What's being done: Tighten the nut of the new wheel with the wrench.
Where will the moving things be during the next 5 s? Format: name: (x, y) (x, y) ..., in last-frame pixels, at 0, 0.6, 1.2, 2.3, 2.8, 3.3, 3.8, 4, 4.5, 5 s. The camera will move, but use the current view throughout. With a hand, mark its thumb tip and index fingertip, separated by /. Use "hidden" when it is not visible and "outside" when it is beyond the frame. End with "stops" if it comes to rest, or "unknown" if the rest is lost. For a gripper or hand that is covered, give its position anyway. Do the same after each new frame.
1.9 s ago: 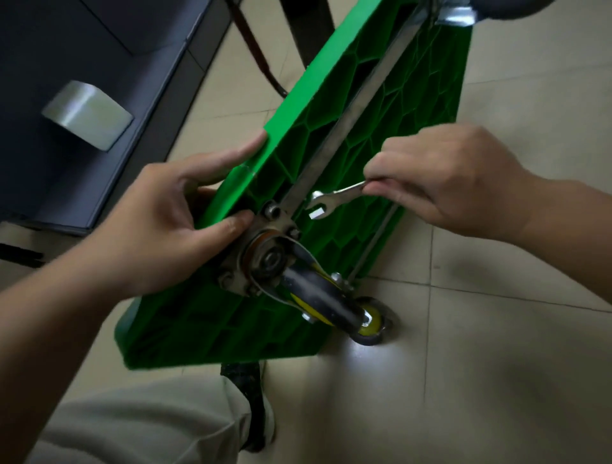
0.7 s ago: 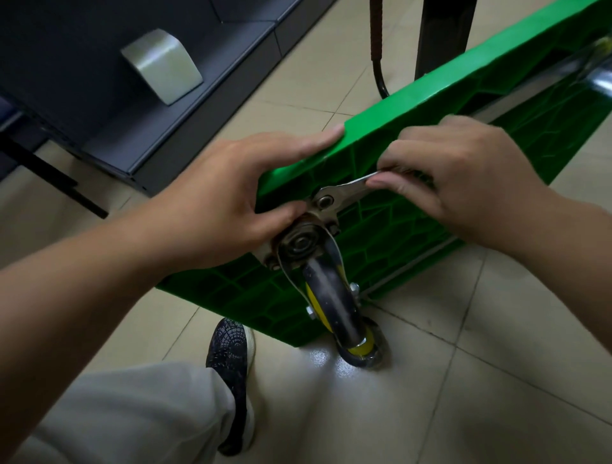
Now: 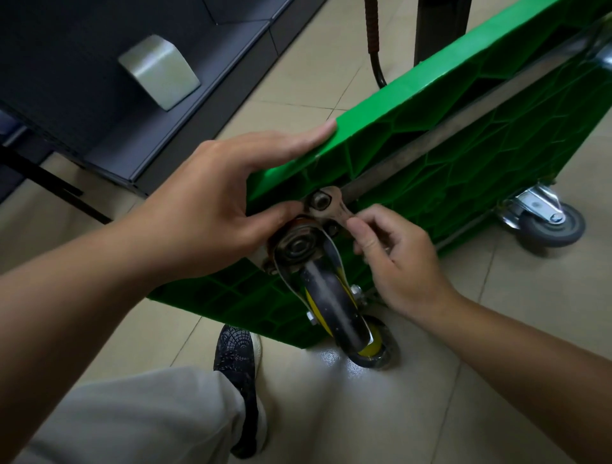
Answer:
silver open-end wrench: (348, 220) (371, 185) (364, 185) (398, 169) (354, 179) (352, 205) (403, 209) (389, 168) (366, 168) (363, 171)
right hand: (351, 221)/(349, 239) (384, 176)/(402, 165) (371, 172)/(389, 168) (415, 156)/(433, 145) (363, 155)/(388, 137) (356, 203)/(367, 217) (410, 198)/(424, 201) (402, 154)/(429, 137) (373, 157)/(390, 139) (369, 153)/(402, 137)

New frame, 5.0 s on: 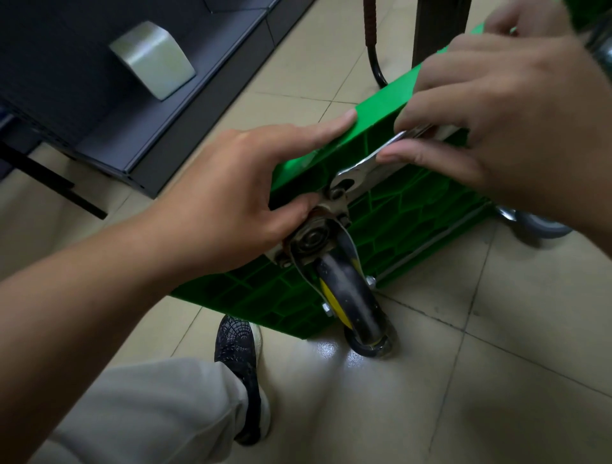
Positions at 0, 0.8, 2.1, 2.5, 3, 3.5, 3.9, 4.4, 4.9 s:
silver open-end wrench: (376, 159) (376, 181) (394, 165) (372, 179) (378, 158) (379, 185) (357, 213) (432, 145) (373, 163)
right hand: (385, 140)/(414, 124) (381, 177)/(406, 168) (395, 160)/(441, 143) (372, 175)/(421, 140) (376, 139)/(431, 125) (370, 185)/(405, 185) (352, 211)/(365, 256) (428, 129)/(487, 119) (365, 143)/(434, 122)

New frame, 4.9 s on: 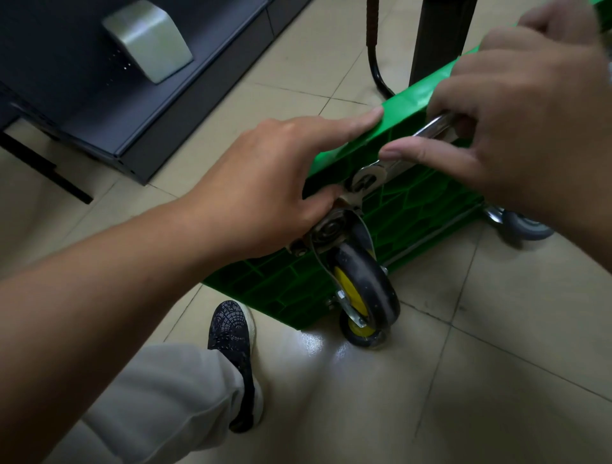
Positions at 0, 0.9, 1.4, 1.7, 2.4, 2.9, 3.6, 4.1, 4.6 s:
silver open-end wrench: (394, 157) (402, 158) (389, 191) (368, 208) (436, 154) (398, 148) (397, 172) (368, 207) (452, 149)
right hand: (392, 136)/(452, 122) (424, 138)/(438, 120) (395, 190)/(396, 201) (368, 209)/(376, 242) (447, 140)/(477, 127) (412, 128)/(437, 108) (399, 173)/(419, 161) (368, 207)/(381, 249) (466, 142)/(477, 131)

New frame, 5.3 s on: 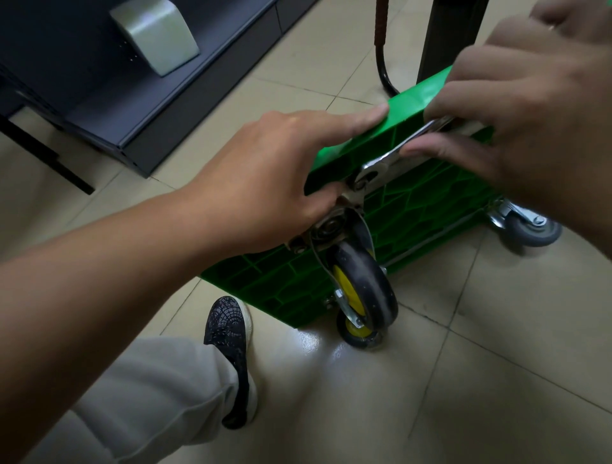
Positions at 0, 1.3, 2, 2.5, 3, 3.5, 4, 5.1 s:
silver open-end wrench: (398, 153) (376, 206) (406, 164) (385, 156) (390, 182) (383, 202) (455, 158) hidden
right hand: (409, 136)/(444, 113) (377, 205)/(387, 239) (419, 152)/(439, 133) (392, 137)/(420, 110) (397, 178)/(415, 178) (386, 204)/(391, 235) (466, 152)/(490, 154) unknown

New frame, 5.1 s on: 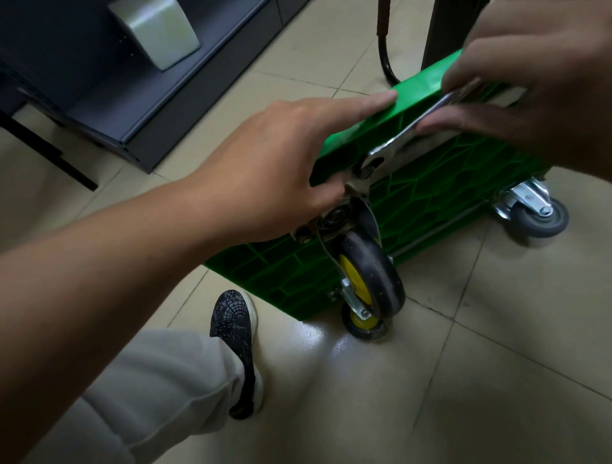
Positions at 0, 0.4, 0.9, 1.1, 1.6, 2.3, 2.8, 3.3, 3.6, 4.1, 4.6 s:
silver open-end wrench: hidden hidden hidden hidden (383, 191) (400, 190) (451, 133) hidden hidden hidden (412, 165)

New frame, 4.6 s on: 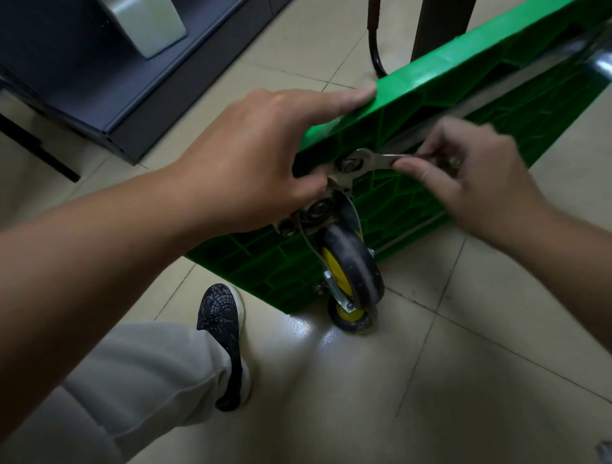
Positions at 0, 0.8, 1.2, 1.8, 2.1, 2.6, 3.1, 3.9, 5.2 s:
silver open-end wrench: (394, 161) (411, 204) (424, 147) (412, 142) (406, 139) (395, 135) (375, 181) (379, 190) hidden
right hand: (397, 160)/(418, 162) (413, 202)/(417, 240) (437, 137)/(450, 119) unknown

